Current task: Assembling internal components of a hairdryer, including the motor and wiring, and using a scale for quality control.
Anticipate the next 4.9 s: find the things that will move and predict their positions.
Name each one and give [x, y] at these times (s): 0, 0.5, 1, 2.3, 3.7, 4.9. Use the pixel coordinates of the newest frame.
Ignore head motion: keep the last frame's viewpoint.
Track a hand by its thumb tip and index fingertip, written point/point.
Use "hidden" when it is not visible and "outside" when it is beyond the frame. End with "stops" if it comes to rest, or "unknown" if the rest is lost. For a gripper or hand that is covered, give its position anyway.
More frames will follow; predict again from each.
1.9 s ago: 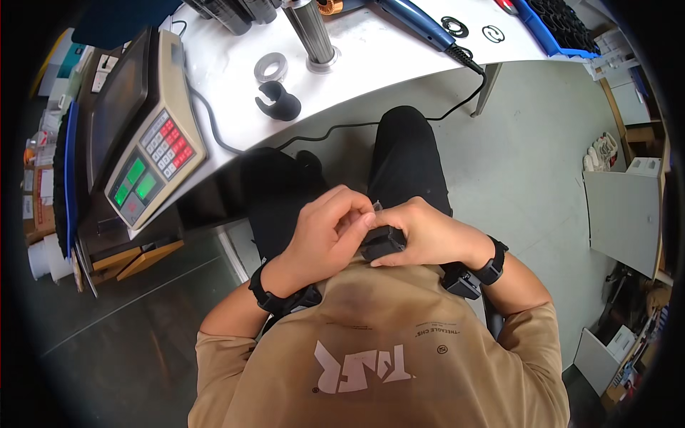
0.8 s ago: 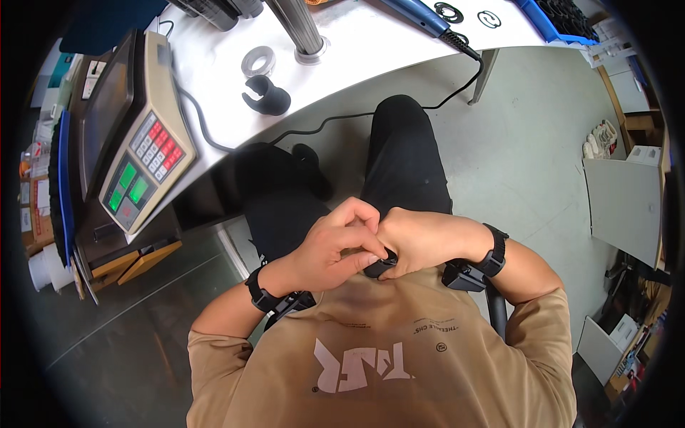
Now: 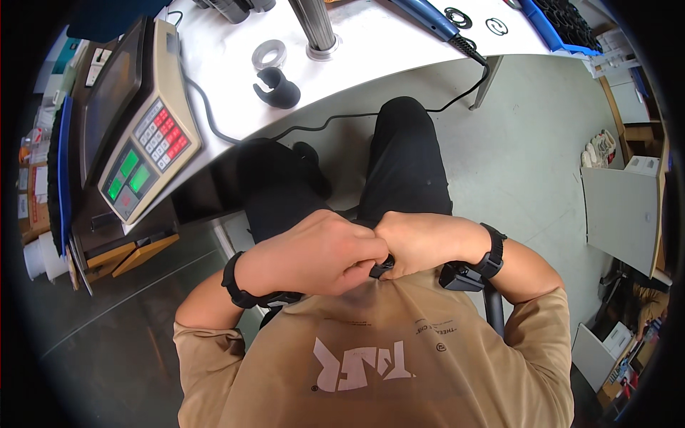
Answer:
black plastic cylindrical part: [382, 265] [382, 260] [383, 238] [374, 256] [377, 258] [371, 258]
left hand: [366, 262]/[370, 263] [371, 256]/[375, 253] [373, 235]/[369, 228] [363, 243]/[355, 239] [364, 252]/[357, 244] [351, 226]/[345, 217]
right hand: [386, 280]/[386, 262] [388, 278]/[385, 256] [377, 264]/[362, 236] [366, 282]/[352, 248] [366, 284]/[355, 254] [364, 281]/[348, 252]

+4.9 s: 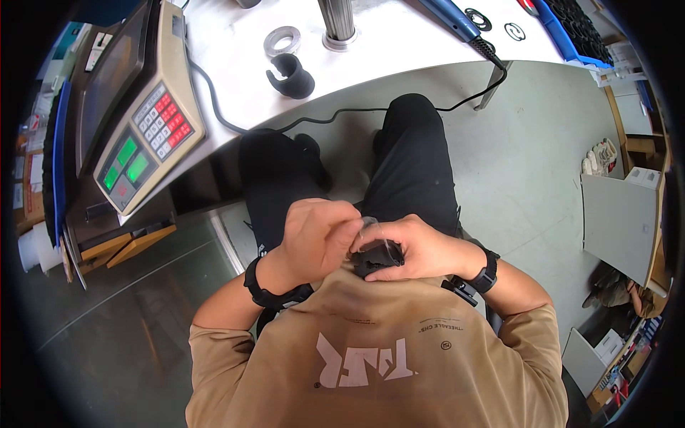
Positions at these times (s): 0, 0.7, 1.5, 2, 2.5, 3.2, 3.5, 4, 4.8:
black plastic cylindrical part: [378, 258] [399, 227] [391, 220] [401, 208] [425, 196] [423, 176] [440, 169] [391, 201] [409, 149]
clear plastic film scrap: [362, 229] [211, 26] hidden hidden hidden hidden hidden hidden hidden
smartphone: [75, 264] [75, 264] hidden hidden hidden hidden hidden hidden [69, 281]
left hand: [361, 225]/[356, 216] [196, 73]/[196, 46] [226, 39]/[226, 37] unknown
right hand: [370, 281]/[355, 251] [385, 251]/[375, 218] [381, 245]/[368, 215] [393, 230]/[382, 201] [411, 213]/[406, 187] [403, 198]/[397, 163] [414, 201]/[401, 155] [370, 230]/[354, 187] [387, 167]/[388, 126]

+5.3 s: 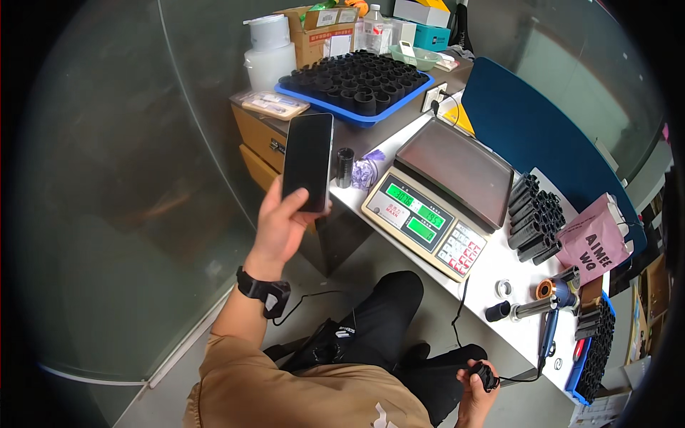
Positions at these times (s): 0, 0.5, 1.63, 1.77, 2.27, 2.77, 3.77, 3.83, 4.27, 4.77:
smartphone: [307, 163] [315, 195] [298, 197] [300, 200] [303, 202] [306, 202] [305, 206] [305, 206] [307, 207] [311, 208]
left hand: [299, 188]/[302, 170] [320, 222]/[312, 183] [301, 216]/[298, 191] [302, 215]/[300, 190] [295, 223]/[303, 190] [291, 212]/[312, 197] [300, 222]/[307, 198] [300, 223]/[306, 197] [294, 223]/[305, 195] [295, 221]/[311, 197]
right hand: [475, 374]/[483, 361] [472, 376]/[481, 363] [465, 375]/[474, 363] stops

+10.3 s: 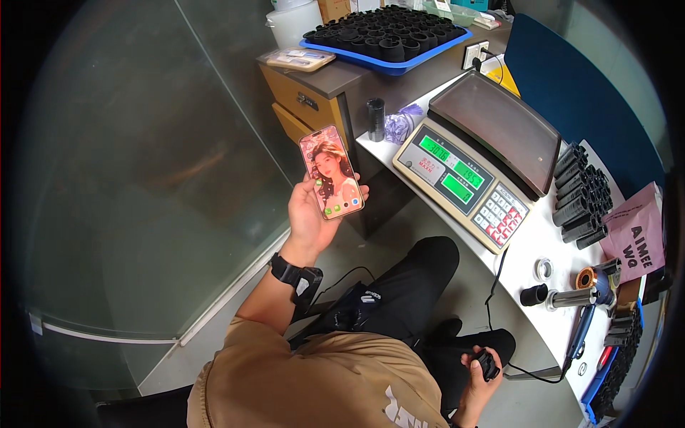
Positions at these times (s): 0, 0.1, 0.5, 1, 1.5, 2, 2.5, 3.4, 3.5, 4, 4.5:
smartphone: [331, 172] [330, 172] [295, 147] [293, 120] [309, 98] [321, 91] stops
left hand: [314, 180]/[339, 162] [313, 179]/[339, 160] [267, 143]/[304, 125] [265, 110]/[300, 94] [292, 96]/[313, 90] [300, 85]/[304, 98] [273, 82]/[293, 95] [352, 192]/[362, 177] [392, 241]/[406, 231] [468, 362]/[517, 347] [477, 366]/[507, 357]
right hand: [474, 360]/[486, 348] [474, 361]/[486, 349] [473, 360]/[485, 348] [473, 361]/[486, 349] [474, 360]/[486, 349] [473, 360]/[486, 348] [472, 359]/[485, 347] [477, 353]/[490, 334] [477, 352]/[490, 331] [472, 359]/[481, 338] [465, 355]/[473, 338]

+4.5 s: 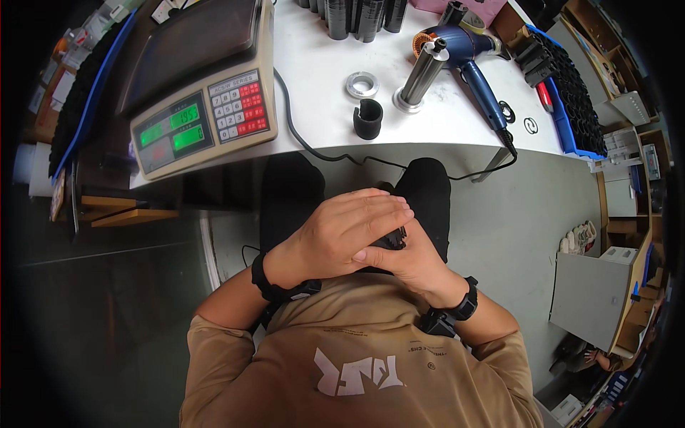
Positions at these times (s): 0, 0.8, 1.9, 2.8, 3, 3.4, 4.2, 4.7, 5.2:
black plastic cylindrical part: [387, 236] [372, 236] [367, 240] [381, 242] [382, 242] [385, 238] [396, 244] stops
left hand: [389, 242]/[407, 208] [376, 242]/[393, 215] [382, 249]/[395, 214] [389, 242]/[408, 219] [389, 243]/[410, 220] [390, 243]/[414, 203] [374, 255]/[383, 222] [374, 252]/[384, 228] [378, 256]/[385, 231]
right hand: [354, 252]/[351, 224] [361, 247]/[346, 225] [377, 243]/[384, 250] [357, 262]/[353, 222] [358, 257]/[356, 226] [359, 259]/[355, 224] [373, 264]/[371, 223] [374, 265]/[364, 235] [378, 265]/[362, 244]

